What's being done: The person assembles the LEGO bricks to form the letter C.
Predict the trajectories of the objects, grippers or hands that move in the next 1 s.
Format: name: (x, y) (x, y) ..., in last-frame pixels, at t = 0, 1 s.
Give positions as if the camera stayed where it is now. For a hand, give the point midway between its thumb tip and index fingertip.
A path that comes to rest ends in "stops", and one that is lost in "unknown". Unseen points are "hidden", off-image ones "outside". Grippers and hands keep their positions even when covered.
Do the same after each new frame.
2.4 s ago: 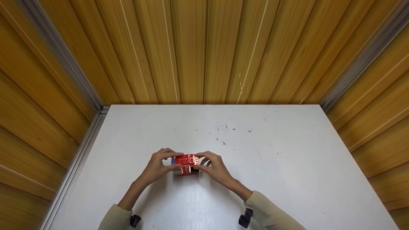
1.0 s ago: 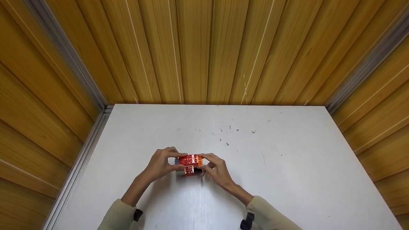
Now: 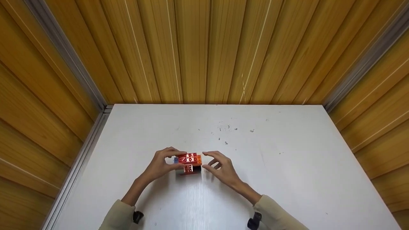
left hand: (189, 162) (178, 169)

